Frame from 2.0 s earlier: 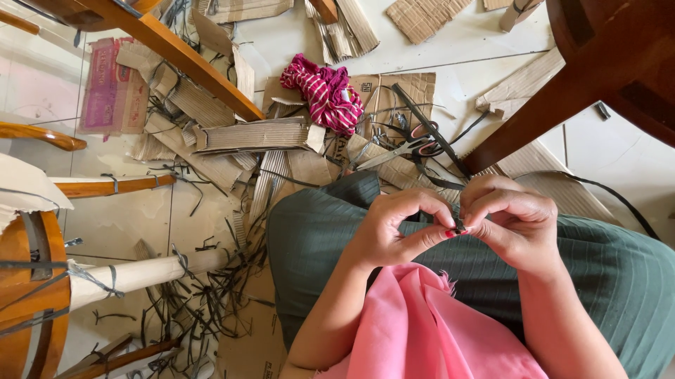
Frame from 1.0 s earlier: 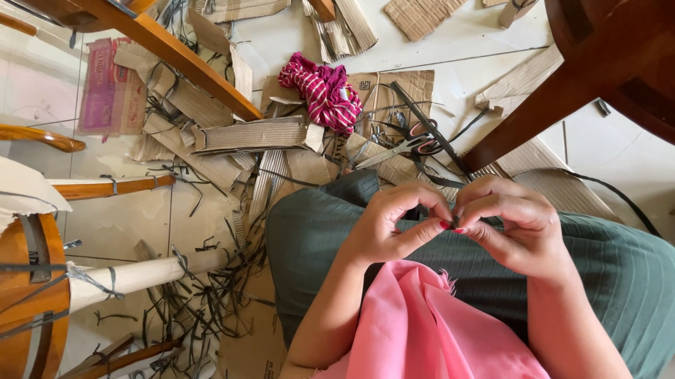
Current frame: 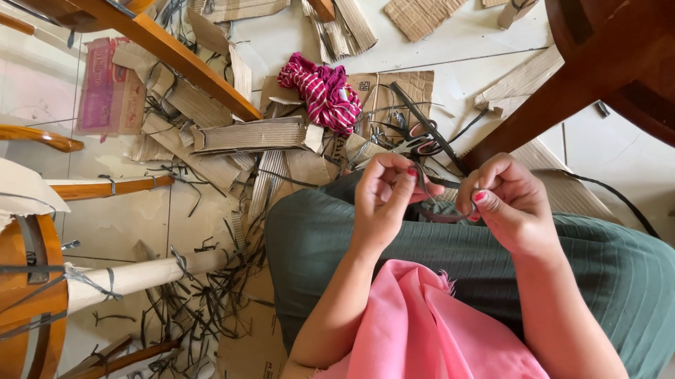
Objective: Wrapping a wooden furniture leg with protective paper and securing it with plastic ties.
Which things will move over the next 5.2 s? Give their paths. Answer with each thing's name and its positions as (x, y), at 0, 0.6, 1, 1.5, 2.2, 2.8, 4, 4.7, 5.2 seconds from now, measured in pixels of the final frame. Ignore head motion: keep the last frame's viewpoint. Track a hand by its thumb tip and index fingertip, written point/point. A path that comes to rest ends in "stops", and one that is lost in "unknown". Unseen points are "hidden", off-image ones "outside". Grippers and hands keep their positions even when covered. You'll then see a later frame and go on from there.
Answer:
corrugated cardboard wrapping strip: (258, 135) (258, 135) (258, 135) (258, 135) (258, 135) (258, 135) (375, 179) (529, 157) (519, 147)
dark plastic tie strip: (441, 216) (408, 211) (424, 211) (414, 193) (407, 152) stops
left hand: (413, 174)/(411, 171) (364, 156)/(365, 150) (427, 231)/(416, 242) (363, 163)/(382, 172) (374, 201)/(372, 186) (309, 154)/(300, 133) (327, 195)/(348, 183) (470, 165)/(475, 137) (453, 193)/(455, 199)
right hand: (478, 192)/(485, 190) (435, 233)/(432, 207) (443, 177)/(447, 198) (443, 182)/(447, 189) (445, 179)/(443, 160) (332, 167)/(323, 146) (388, 204)/(394, 174) (580, 192)/(567, 191) (566, 168)/(560, 163)

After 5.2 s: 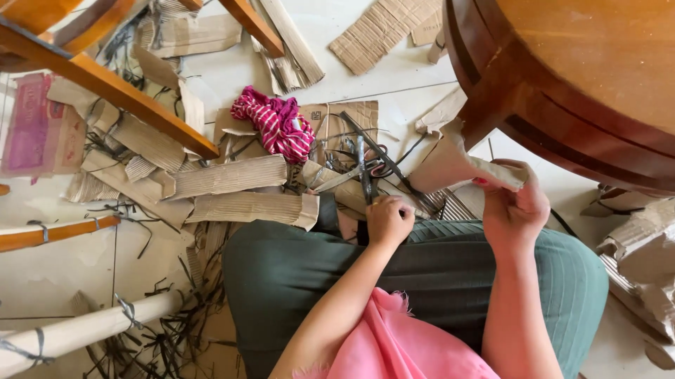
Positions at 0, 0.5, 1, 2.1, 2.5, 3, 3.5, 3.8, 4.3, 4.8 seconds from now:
corrugated cardboard wrapping strip: (451, 165) (456, 160) (455, 151) stops
dark plastic tie strip: hidden hidden (419, 210) (451, 190) (475, 231) (457, 240) (458, 235) (451, 234) stops
left hand: (406, 209)/(409, 214) (420, 196)/(411, 177) (401, 218)/(420, 213) (404, 166)/(393, 142) (446, 197)/(444, 165) (451, 197)/(452, 159) (449, 198)/(438, 164) (447, 198)/(434, 162) (444, 195)/(429, 157) (448, 200)/(427, 155)
right hand: (492, 181)/(485, 177) (478, 171)/(515, 151) (463, 175)/(476, 196) (491, 206)/(484, 210) (441, 220)/(433, 210) (447, 219)/(445, 215) (450, 208)/(449, 205) (449, 201)/(450, 202) (453, 194)/(451, 195) (448, 193)/(447, 192)

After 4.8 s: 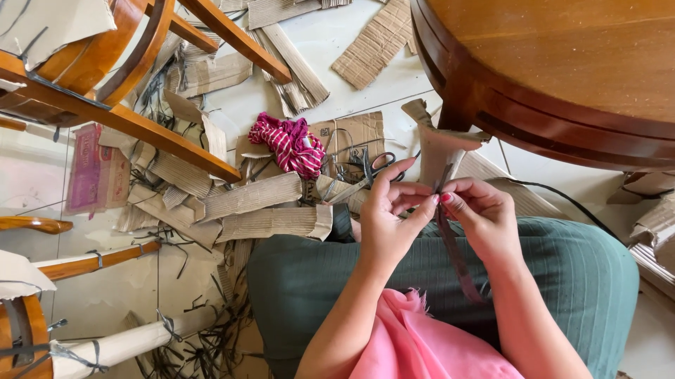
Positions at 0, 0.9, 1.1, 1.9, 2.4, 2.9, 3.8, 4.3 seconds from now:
dark plastic tie strip: (446, 232) (440, 234) (437, 234) (434, 232) (428, 229) (430, 229) (421, 217) (443, 195)
left hand: (437, 201)/(412, 160) (424, 200)/(407, 161) (422, 200)/(409, 163) (428, 198)/(435, 187) (426, 204)/(407, 158) (424, 203)/(381, 157) (386, 193)/(390, 172) (401, 226)/(399, 243)
right hand: (441, 194)/(441, 194) (442, 195)/(440, 197) (439, 195)/(439, 194) (441, 198)/(439, 195) (436, 199)/(436, 198) (444, 196)/(447, 197) (439, 219)/(438, 208) (477, 188)/(471, 205)

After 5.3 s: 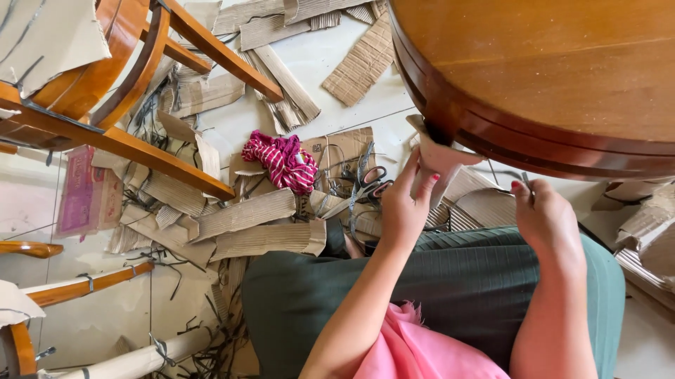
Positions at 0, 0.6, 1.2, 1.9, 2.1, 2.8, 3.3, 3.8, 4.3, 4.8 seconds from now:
dark plastic tie strip: (519, 179) (508, 181) (458, 180) (456, 181) (454, 181) (439, 185) (436, 188) (436, 186) (434, 196) (428, 188)
left hand: (435, 177)/(416, 148) (450, 172)/(423, 143) (452, 171)/(423, 151) (416, 136)/(423, 131) (414, 143)/(420, 137) (409, 173)/(417, 160) (417, 192)/(430, 189) (437, 181)/(445, 202) (435, 190)/(450, 183) (433, 192)/(456, 183)
right hand: (521, 184)/(523, 201) (502, 175)/(501, 195) (445, 179)/(463, 161) (427, 174)/(444, 156) (430, 177)/(444, 159) (429, 173)/(448, 169) (441, 187)/(448, 167) (451, 208)/(451, 211) (431, 216)/(436, 220) (432, 203)/(434, 204)

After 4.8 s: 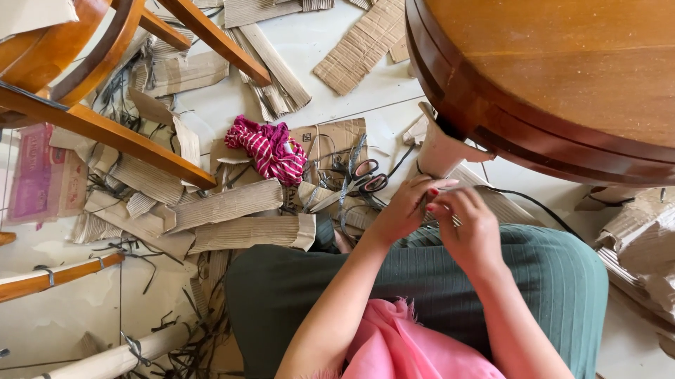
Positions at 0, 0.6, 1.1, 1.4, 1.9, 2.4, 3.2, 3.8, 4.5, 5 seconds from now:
dark plastic tie strip: (429, 185) (431, 186) (427, 175) (426, 185) (429, 189) (425, 178) (428, 173) (436, 176) (433, 176) (427, 172)
left hand: (435, 189)/(458, 181) (421, 177)/(424, 176) (428, 162)/(418, 163) (425, 159)/(413, 157) (411, 183)/(416, 184) (404, 155)/(419, 164) (425, 163)/(420, 155) (439, 179)/(432, 175) (429, 176)/(430, 177) (429, 179)/(417, 156)
right hand: (433, 201)/(435, 202) (444, 190)/(437, 197) (443, 186)/(427, 181) (441, 196)/(433, 190) (446, 192)/(438, 189) (429, 197)/(425, 206) (446, 188)/(442, 190) (452, 191)/(444, 196) (436, 180)/(433, 181) (445, 181)/(432, 179)

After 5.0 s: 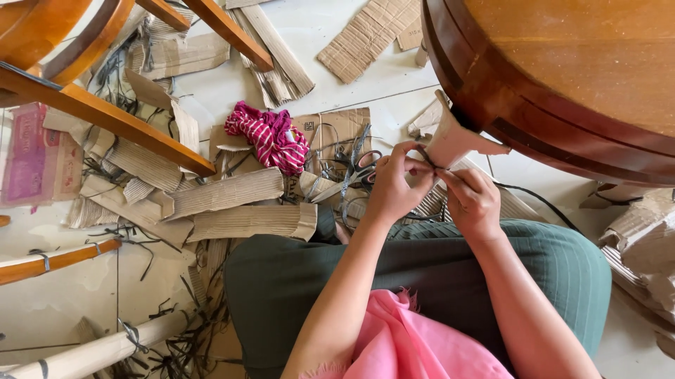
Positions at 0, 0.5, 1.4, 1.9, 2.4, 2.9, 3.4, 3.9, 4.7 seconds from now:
thin grey plastic tie strip: hidden hidden hidden (395, 210) (388, 202) (403, 205) (413, 218) (478, 184) (468, 194)
left hand: (436, 173)/(424, 148) (429, 177)/(407, 145) (422, 163)/(405, 162) (356, 213)/(352, 196) (363, 203)/(362, 206) (380, 206)/(383, 222) (385, 189)/(422, 205) (409, 231)/(402, 214) (427, 122)/(426, 125)
right hand: (452, 175)/(439, 172) (441, 175)/(434, 177) (462, 169)/(457, 173) (404, 221)/(405, 213) (403, 199)/(401, 199) (432, 184)/(431, 191) (415, 232)/(412, 192) (515, 184)/(501, 191) (473, 149)/(490, 163)

